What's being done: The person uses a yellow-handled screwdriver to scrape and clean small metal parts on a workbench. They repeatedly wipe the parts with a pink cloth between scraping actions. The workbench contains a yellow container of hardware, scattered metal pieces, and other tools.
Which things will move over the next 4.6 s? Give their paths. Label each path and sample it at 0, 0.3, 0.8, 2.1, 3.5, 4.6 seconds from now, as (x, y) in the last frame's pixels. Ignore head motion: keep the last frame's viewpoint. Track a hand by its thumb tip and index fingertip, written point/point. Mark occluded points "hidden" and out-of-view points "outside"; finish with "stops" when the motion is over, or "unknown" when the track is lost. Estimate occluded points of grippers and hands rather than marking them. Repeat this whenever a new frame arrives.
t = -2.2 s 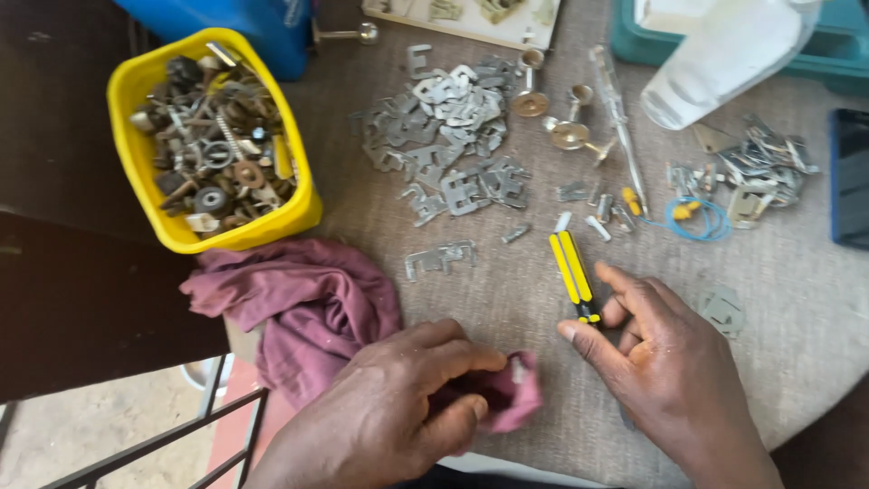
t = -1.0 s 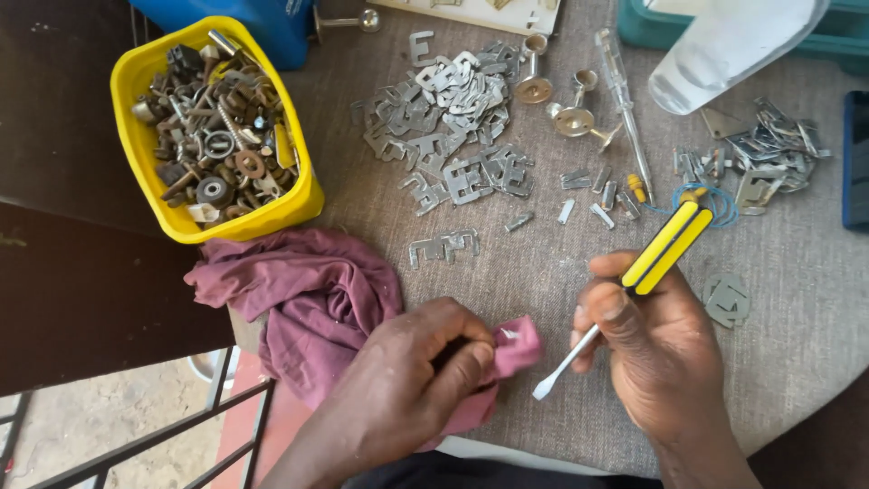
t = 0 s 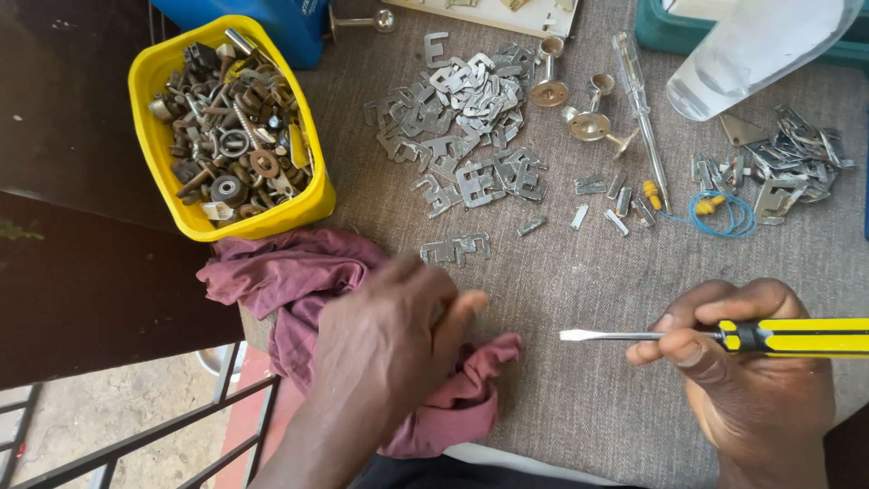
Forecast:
yellow and black screwdriver: (744, 337) (726, 373) (724, 360) (716, 358) (765, 378) (708, 388)
small flat notched metal plate: (436, 253) hidden hidden hidden (587, 296) (569, 283)
left hand: (476, 293)/(439, 318) (463, 254)/(455, 260) (488, 282)/(480, 277) (475, 241)/(475, 203) (555, 297)/(562, 304) (564, 289)/(546, 303)
right hand: (677, 348)/(708, 320) (637, 365)/(660, 343) (642, 347)/(632, 317) (649, 351)/(671, 339) (691, 351)/(683, 338) (632, 348)/(655, 353)

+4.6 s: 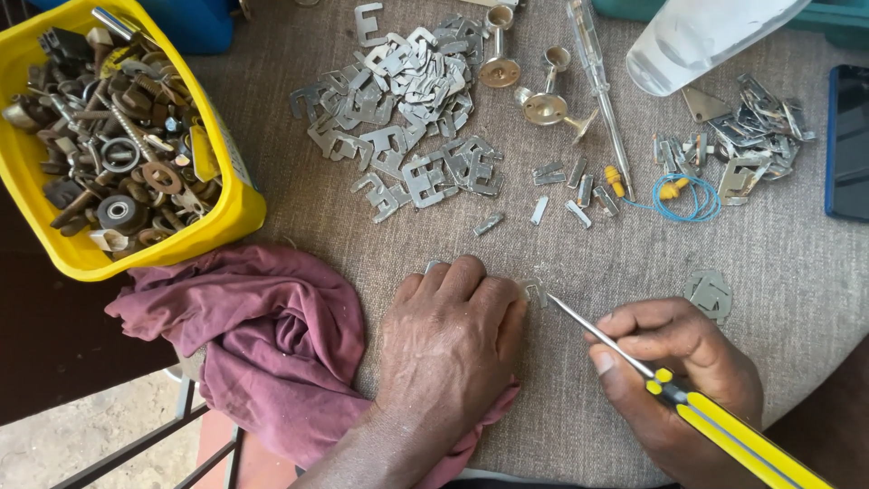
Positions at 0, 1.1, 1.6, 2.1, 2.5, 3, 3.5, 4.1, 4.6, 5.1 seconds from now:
yellow and black screwdriver: (678, 395) (657, 404) (639, 392) (640, 391) (653, 395) (667, 371) (659, 361) (671, 372) (662, 375) (665, 381)
left hand: (523, 295)/(506, 311) (523, 299)/(501, 310) (514, 323)/(497, 324) (514, 307)/(495, 324) (517, 303)/(494, 322) (521, 306)/(501, 324) (519, 302)/(503, 318) (522, 301)/(499, 323) (529, 307)/(502, 329) (518, 296)/(494, 323)
right hand: (598, 354)/(622, 360) (579, 345)/(589, 345) (572, 329)/(576, 331) (572, 329)/(576, 330) (583, 332)/(588, 339) (592, 321)/(604, 328) (583, 315)/(599, 319) (593, 322)/(607, 327) (587, 325)/(591, 329) (587, 325)/(595, 335)

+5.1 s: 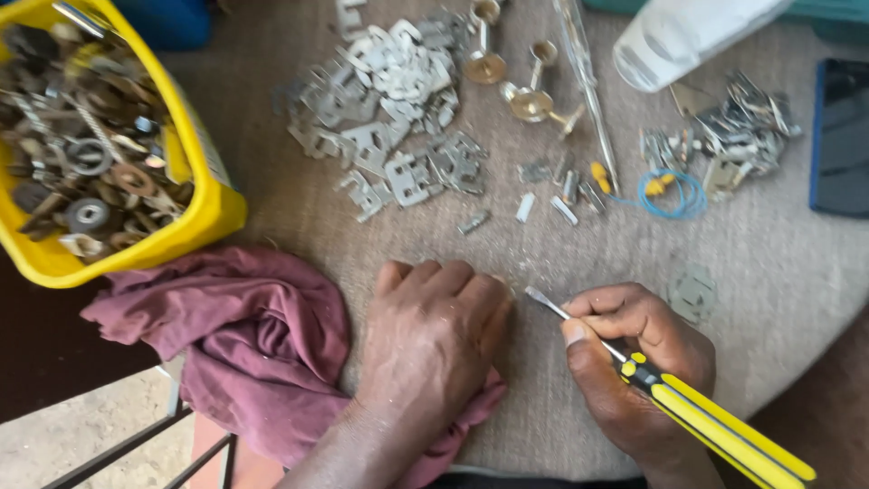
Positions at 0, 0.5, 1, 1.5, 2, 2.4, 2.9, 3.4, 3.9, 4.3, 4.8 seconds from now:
yellow and black screwdriver: (649, 379) (662, 401) (647, 402) (646, 396) (654, 390) (638, 387) (662, 368) (633, 392) (623, 384) (627, 383) (662, 362)
left hand: (503, 295)/(480, 323) (504, 289)/(476, 317) (511, 297)/(479, 320) (513, 299)/(482, 325) (510, 296)/(482, 315) (511, 295)/(485, 315) (500, 291)/(496, 296) (506, 290)/(481, 322) (505, 290)/(481, 322) (511, 297)/(488, 322) (505, 296)/(483, 313)
right hand: (572, 324)/(580, 334) (581, 340)/(594, 347) (573, 340)/(583, 347) (571, 335)/(579, 343) (574, 333)/(584, 344) (564, 330)/(571, 338) (577, 323)/(589, 325) (557, 332)/(569, 339) (553, 324)/(563, 329) (555, 325)/(561, 327) (571, 323)/(585, 322)

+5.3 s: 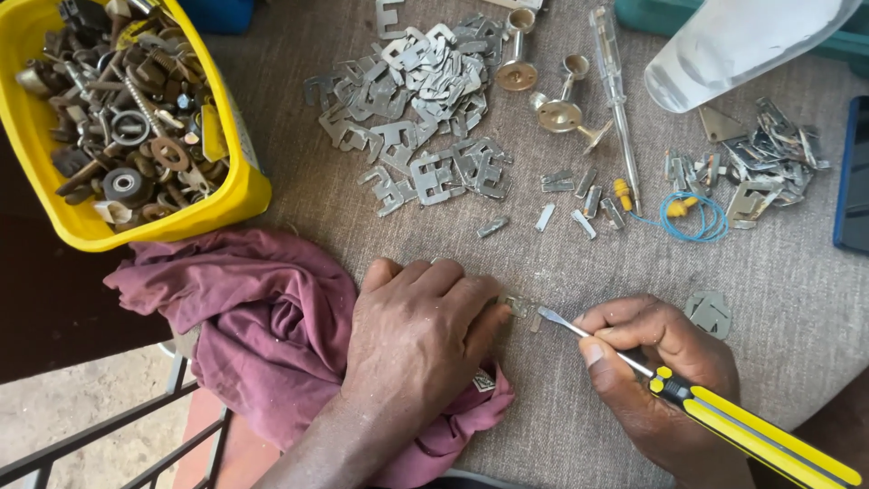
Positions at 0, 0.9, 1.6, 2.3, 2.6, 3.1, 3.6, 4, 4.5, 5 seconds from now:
yellow and black screwdriver: (679, 391) (681, 384) (679, 359) (665, 359) (666, 366) (655, 357) (648, 356) (657, 369) (659, 374) (666, 381)
left hand: (509, 304)/(492, 301) (507, 300)/(481, 315) (500, 292)/(481, 307) (509, 295)/(486, 313) (511, 303)/(485, 323) (506, 301)/(478, 322) (505, 294)/(477, 317) (519, 307)/(490, 330) (510, 303)/(489, 315) (507, 297)/(490, 309)
right hand: (588, 346)/(597, 351) (584, 349)/(600, 350) (583, 324)/(599, 330) (574, 330)/(587, 334) (574, 336)/(583, 337) (566, 327)/(575, 333) (558, 323)/(567, 326) (567, 337)/(577, 340) (566, 342)/(577, 345) (571, 344)/(580, 353)

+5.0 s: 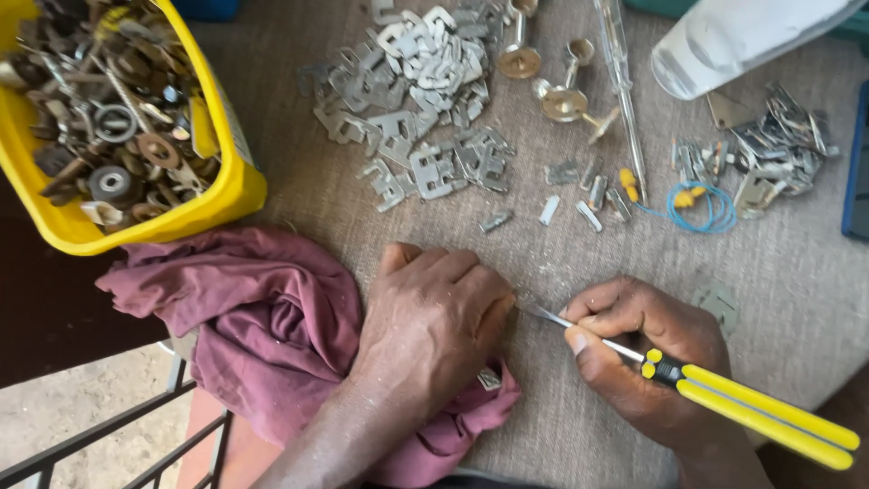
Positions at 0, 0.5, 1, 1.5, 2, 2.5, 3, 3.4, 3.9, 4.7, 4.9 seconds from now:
yellow and black screwdriver: (672, 374) (667, 379) (705, 377) (662, 417) (651, 411) (652, 411) (648, 408) (646, 406) (636, 397) (769, 428) (755, 417)
small flat notched metal plate: (521, 302) (525, 306) (532, 302) (529, 295) (524, 298) (525, 303) (525, 309) (524, 305) (520, 302) (537, 319) (539, 327)
left hand: (510, 289)/(492, 302) (515, 296)/(495, 306) (513, 294)/(521, 286) (521, 293)/(497, 320) (521, 307)/(493, 326) (522, 310)/(491, 328) (524, 321)/(493, 334) (525, 315)/(493, 331) (522, 315)/(490, 331) (512, 312)/(556, 307) (524, 304)/(540, 301)
right hand: (575, 337)/(584, 345) (571, 343)/(580, 346) (596, 337)/(615, 337) (579, 347)/(586, 353) (569, 343)/(580, 353) (570, 344)/(577, 347) (567, 345)/(573, 348) (567, 340)/(573, 343) (559, 337)/(563, 337) (674, 335)/(682, 352) (660, 335)/(672, 349)

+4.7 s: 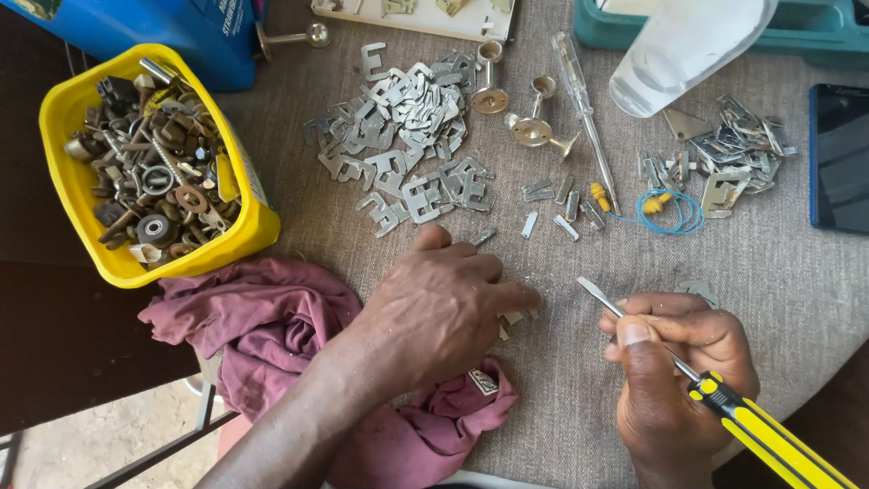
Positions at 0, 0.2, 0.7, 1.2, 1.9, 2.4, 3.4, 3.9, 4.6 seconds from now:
yellow and black screwdriver: (724, 401) (713, 392) (686, 389) (603, 423) (596, 414) (584, 415) (624, 398) (603, 389) (616, 379)
small flat notched metal plate: (512, 319) (512, 326) (496, 323) (478, 313) (474, 315) (476, 316) (491, 292) (484, 307) (489, 305)
left hand: (488, 314)/(529, 307) (496, 305)/(513, 302) (495, 313)/(489, 305) (463, 294)/(465, 292) (459, 296)/(452, 304) (463, 300)/(458, 305) (499, 312)/(470, 320) (487, 315)/(469, 332) (484, 313)/(465, 332)
right hand: (634, 323)/(643, 338) (622, 324)/(634, 336) (597, 332)/(609, 336) (522, 367)/(539, 378) (519, 361)/(528, 367) (509, 365)/(522, 374) (546, 341)/(555, 349) (531, 332)/(541, 336) (542, 326)/(550, 332)

